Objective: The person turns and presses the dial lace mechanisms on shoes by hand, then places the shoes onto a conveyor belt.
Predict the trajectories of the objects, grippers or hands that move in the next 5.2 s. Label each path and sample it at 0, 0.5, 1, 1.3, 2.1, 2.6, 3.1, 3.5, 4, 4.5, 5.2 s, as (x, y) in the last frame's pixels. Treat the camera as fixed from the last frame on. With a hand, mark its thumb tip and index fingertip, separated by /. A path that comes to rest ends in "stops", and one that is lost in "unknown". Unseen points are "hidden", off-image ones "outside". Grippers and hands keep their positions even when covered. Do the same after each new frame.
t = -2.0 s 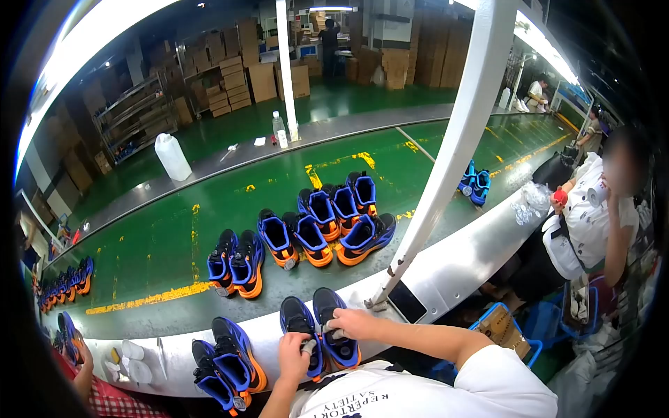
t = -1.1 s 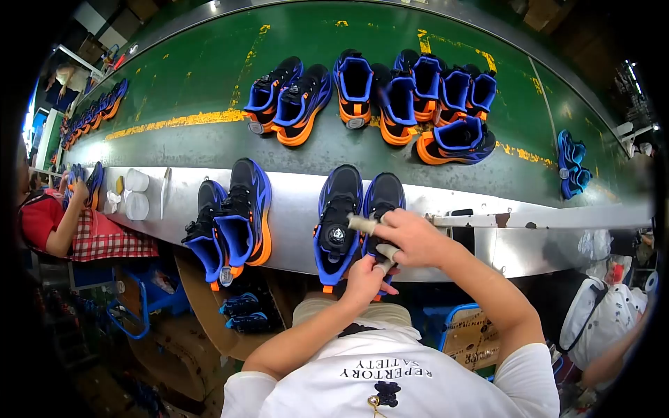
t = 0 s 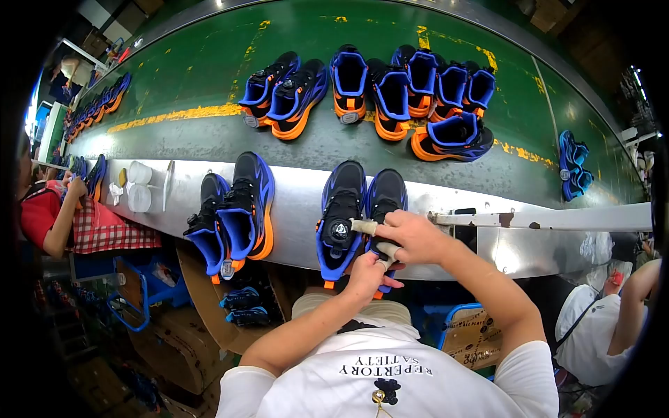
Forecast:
black, blue and orange sneaker: (341, 219) (341, 219) (341, 219) (341, 219) (341, 219) (341, 219) (376, 226) (380, 232) (384, 232) (390, 232) (395, 232)
black, blue and orange sneaker: (386, 222) (393, 222) (399, 222) (404, 223) (417, 226) (422, 232) (433, 232) stops
left hand: (392, 258)/(399, 253) (396, 259)/(403, 255) (402, 261)/(407, 256) (408, 261)/(414, 257) (411, 259)/(416, 257) (411, 262)/(417, 264) (386, 249)/(388, 231) (387, 248)/(400, 232) (397, 248)/(414, 229) (403, 261)/(413, 239) (418, 252)/(419, 227)
right hand: (383, 244)/(362, 224) (387, 249)/(368, 224) (390, 252)/(380, 227) (411, 250)/(386, 232) (417, 252)/(392, 241) (419, 207)/(416, 189) (366, 190)/(369, 160) (371, 190)/(372, 161) (378, 192)/(378, 165) (385, 191)/(385, 165) (392, 193)/(391, 170)

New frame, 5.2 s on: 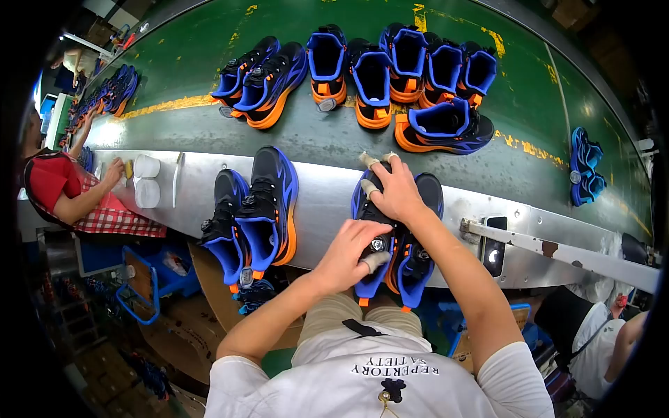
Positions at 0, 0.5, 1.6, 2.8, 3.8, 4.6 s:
black, blue and orange sneaker: (372, 232) (379, 232) (383, 226) (383, 226) (383, 226) (374, 136)
black, blue and orange sneaker: (417, 241) (417, 241) (441, 240) (430, 226) (430, 226) (439, 151)
black, blue and orange sneaker: (326, 67) (326, 67) (326, 67) (326, 67) (419, 38) (448, 47)
black, blue and orange sneaker: (371, 85) (371, 85) (371, 85) (371, 85) (467, 74) (473, 86)
black, blue and orange sneaker: (405, 63) (405, 63) (405, 63) (405, 63) (475, 47) (485, 65)
black, blue and orange sneaker: (441, 70) (441, 70) (441, 70) (441, 70) (509, 75) (516, 93)
black, blue and orange sneaker: (477, 72) (477, 72) (477, 72) (477, 72) (527, 68) (533, 82)
black, blue and orange sneaker: (443, 127) (443, 127) (443, 127) (482, 121) (541, 125) (536, 132)
left hand: (387, 258)/(388, 227) (387, 259)/(397, 229) (448, 273)/(449, 275) (399, 235)/(399, 216) (471, 88)/(464, 66) (427, 204)/(414, 178)
right hand: (368, 188)/(368, 161) (375, 188)/(374, 161) (440, 214)/(435, 203) (474, 130)/(483, 129) (499, 91)/(506, 74) (485, 193)/(483, 174)

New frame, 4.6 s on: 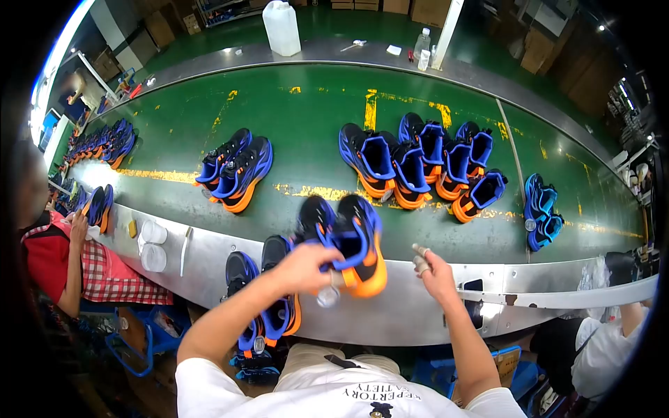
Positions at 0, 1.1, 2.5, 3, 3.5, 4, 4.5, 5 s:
black, blue and orange sneaker: (318, 230) (278, 165) stops
black, blue and orange sneaker: (360, 243) (319, 168) stops
black, blue and orange sneaker: (367, 159) (353, 297) (362, 290) (362, 282) (362, 277) (365, 275) (371, 291) (371, 291)
black, blue and orange sneaker: (408, 172) (399, 298) (421, 310) (429, 311) (433, 316) (436, 312) (438, 305) (434, 304)
left hand: (346, 284)/(340, 264) (346, 356)/(357, 343) (378, 332)/(386, 325) (386, 337)/(394, 321) (395, 325)/(400, 313) (397, 323)/(400, 315) (434, 340)/(431, 331) (428, 356)/(437, 342)
right hand: (419, 264)/(418, 248) (402, 354)/(399, 340) (425, 323)/(420, 307) (419, 334)/(418, 314) (429, 322)/(428, 309) (434, 319)/(431, 304) (441, 323)/(437, 303) (437, 314)/(428, 309)

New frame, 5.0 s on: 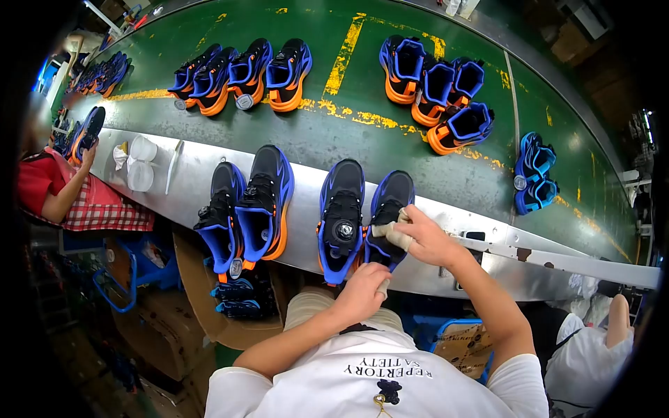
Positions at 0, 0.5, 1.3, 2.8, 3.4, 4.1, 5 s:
black, blue and orange sneaker: (341, 219) (341, 219) (341, 219) (341, 219) (341, 219) (359, 224) (373, 231)
black, blue and orange sneaker: (388, 225) (402, 234) (419, 232) (435, 239) (446, 242) (457, 251) (466, 252)
left hand: (377, 289)/(391, 275) (402, 270)/(403, 271) (405, 268)/(409, 270) (418, 273)/(422, 273) (425, 274)/(428, 274) (408, 253)/(408, 244) (413, 262)/(415, 237)
right hand: (392, 240)/(382, 232) (410, 258)/(395, 236) (412, 259)/(391, 236) (424, 264)/(412, 241) (431, 261)/(426, 229) (417, 199)/(420, 180) (397, 190)/(398, 167)

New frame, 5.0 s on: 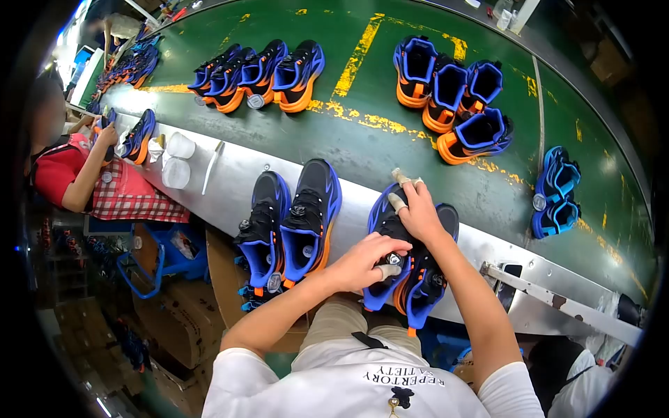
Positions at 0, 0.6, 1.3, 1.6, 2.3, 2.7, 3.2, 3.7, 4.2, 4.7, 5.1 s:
black, blue and orange sneaker: (387, 246) (391, 247) (398, 251) (402, 252) (408, 254) (417, 253) (424, 221) (323, 78) stops
black, blue and orange sneaker: (429, 266) (429, 266) (429, 266) (429, 266) (429, 266) (429, 266) (485, 252) (359, 86) stops
black, blue and orange sneaker: (415, 71) (415, 71) (415, 71) (415, 71) (415, 71) (415, 71) (415, 71) (415, 71) (413, 56) (478, 131) (467, 244)
black, blue and orange sneaker: (445, 94) (445, 94) (445, 94) (445, 94) (445, 94) (445, 94) (445, 94) (445, 94) (443, 84) (504, 175) (503, 280)
black, blue and orange sneaker: (482, 86) (482, 86) (482, 86) (482, 86) (482, 86) (482, 86) (482, 86) (482, 86) (481, 79) (530, 138) (528, 144)
black, blue and orange sneaker: (475, 136) (475, 136) (475, 136) (475, 136) (475, 136) (475, 136) (475, 136) (479, 133) (516, 106) (555, 153) (551, 162)
left hand: (398, 278)/(404, 251) (405, 273)/(414, 247) (414, 277)/(410, 247) (421, 282)/(411, 252) (417, 282)/(421, 264) (429, 299)/(439, 277) (466, 305)/(453, 272) (344, 116)/(345, 105) (422, 111)/(432, 89) (496, 205)/(487, 190) (459, 328)/(465, 304)
right hand: (396, 198)/(399, 174) (399, 200)/(403, 176) (408, 203)/(411, 181) (412, 203)/(414, 182) (419, 206)/(422, 185) (439, 206)/(442, 185) (502, 203)/(497, 190) (457, 147)/(464, 139) (465, 101)/(479, 93) (536, 168)/(543, 168) (490, 299)/(497, 266)

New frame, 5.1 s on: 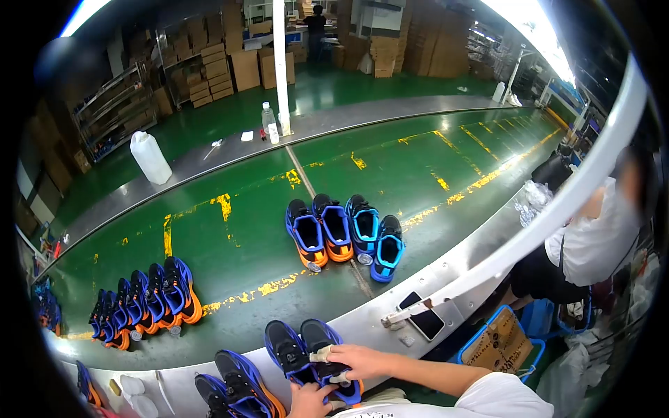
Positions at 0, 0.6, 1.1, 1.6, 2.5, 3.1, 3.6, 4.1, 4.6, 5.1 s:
black, blue and orange sneaker: (290, 355) (300, 370) (304, 372) (310, 373) (320, 373) (326, 370) (336, 366) stops
black, blue and orange sneaker: (330, 358) (340, 364) (342, 356) (346, 353) (357, 351) (362, 350) (364, 345) (366, 343) stops
left hand: (340, 400)/(330, 385) (314, 379)/(310, 361) (323, 386)/(327, 374) (326, 383)/(326, 368) (335, 372)/(333, 363) (342, 368)/(340, 361) (387, 364)/(390, 361) (390, 360)/(391, 357) (391, 358)/(395, 352) (395, 355)/(397, 350)
right hand: (337, 373)/(316, 355) (346, 379)/(329, 368) (359, 371)/(339, 366) (364, 368)/(344, 358) (369, 362)/(358, 354) (372, 360)/(363, 349) (381, 357)/(366, 348) (384, 353)/(370, 348) (383, 359)/(358, 356) (384, 357)/(360, 349)

